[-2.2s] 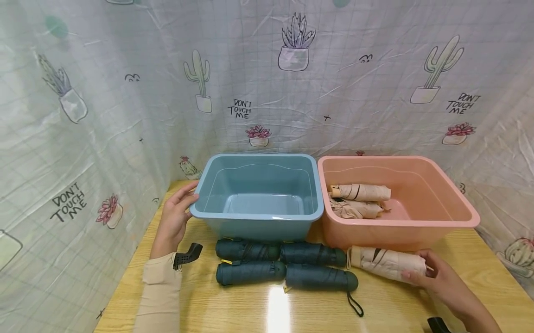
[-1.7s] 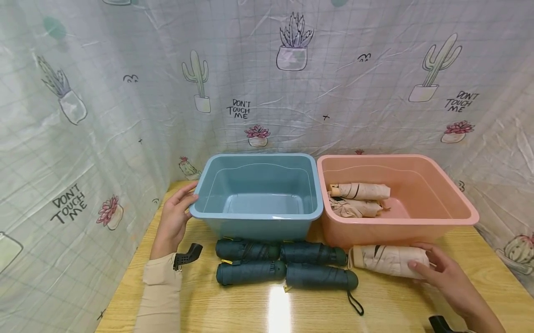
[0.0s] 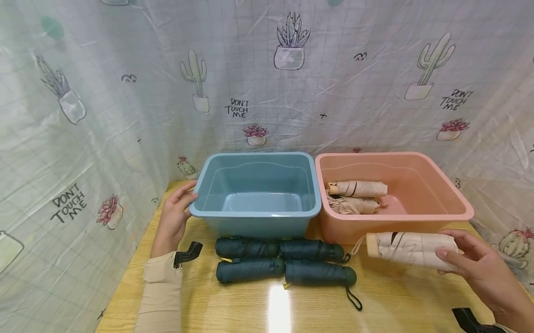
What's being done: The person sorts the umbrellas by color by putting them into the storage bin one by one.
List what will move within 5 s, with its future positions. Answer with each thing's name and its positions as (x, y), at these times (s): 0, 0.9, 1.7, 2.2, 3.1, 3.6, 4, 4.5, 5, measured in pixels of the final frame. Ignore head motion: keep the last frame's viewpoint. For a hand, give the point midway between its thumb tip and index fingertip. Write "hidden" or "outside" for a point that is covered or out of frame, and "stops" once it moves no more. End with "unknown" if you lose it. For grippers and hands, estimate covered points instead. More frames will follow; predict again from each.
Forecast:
beige folded umbrella: (412, 249) (414, 238) (398, 200) (389, 187) (375, 167) (362, 166) (356, 169) (354, 172) (356, 174)
right hand: (437, 242) (442, 228) (426, 192) unknown

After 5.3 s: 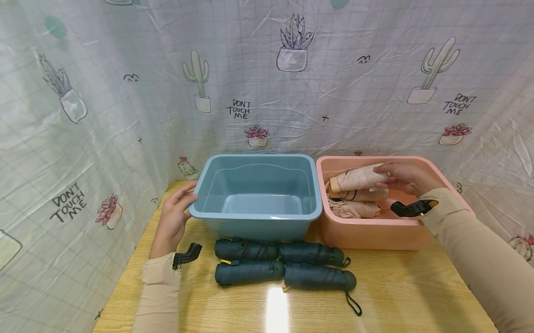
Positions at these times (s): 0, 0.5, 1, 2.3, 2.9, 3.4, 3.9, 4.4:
right hand: (373, 168) (378, 171) (381, 169) (374, 214) (358, 261) (345, 272) (338, 277) (337, 278)

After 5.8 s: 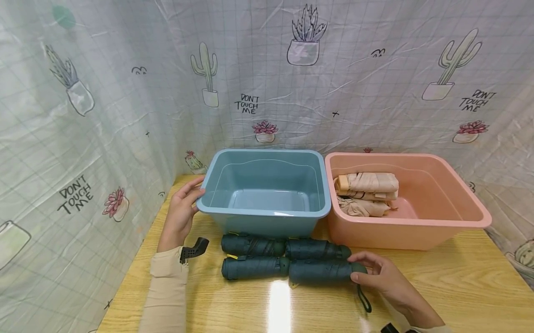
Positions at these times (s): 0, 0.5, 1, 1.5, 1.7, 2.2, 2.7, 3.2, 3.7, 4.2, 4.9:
dark green folded umbrella: (327, 272) (327, 271) (331, 271) (334, 267) (336, 263) (335, 255) (330, 240) (323, 212) (312, 187) (299, 172) (279, 167)
right hand: (349, 270) (350, 267) (349, 265) (354, 262) (357, 259) (358, 248) (355, 230) (349, 203) (337, 177) (317, 160) (290, 152)

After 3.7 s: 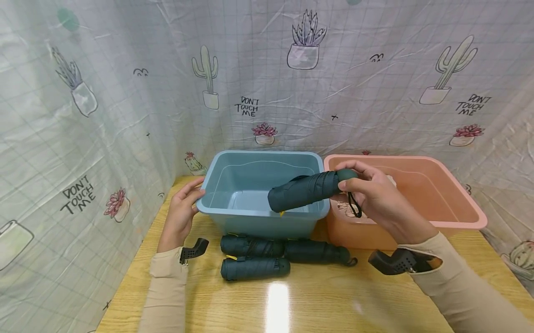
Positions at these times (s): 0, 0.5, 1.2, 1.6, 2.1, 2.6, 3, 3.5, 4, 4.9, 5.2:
dark green folded umbrella: (311, 189) (298, 173) (279, 169) (271, 171) (267, 179) (260, 182) (264, 184) (265, 183) (282, 197) stops
right hand: (335, 179) (316, 162) (289, 154) (276, 155) (265, 164) (259, 168) (263, 169) (266, 160) (273, 149) (312, 192) (333, 215)

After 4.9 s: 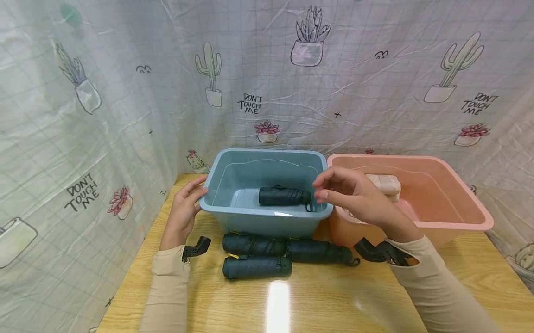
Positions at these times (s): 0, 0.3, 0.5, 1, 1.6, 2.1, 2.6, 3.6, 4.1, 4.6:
right hand: (316, 190) (337, 214) (345, 226) (351, 244) (347, 253) (343, 255) (342, 259) (341, 261) (341, 257) (342, 253)

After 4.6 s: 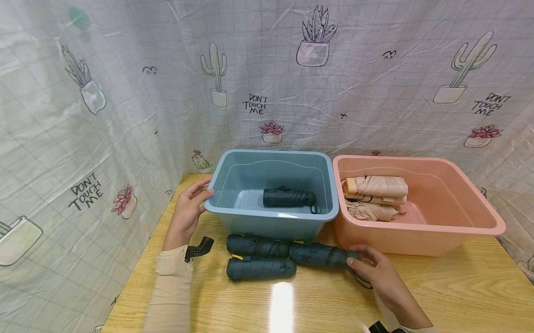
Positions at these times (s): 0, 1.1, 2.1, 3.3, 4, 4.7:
dark green folded umbrella: (325, 256) (332, 255) (339, 253) (334, 228) (324, 201) (306, 179)
right hand: (346, 255) (355, 254) (365, 252) (368, 223) (354, 195) (331, 170)

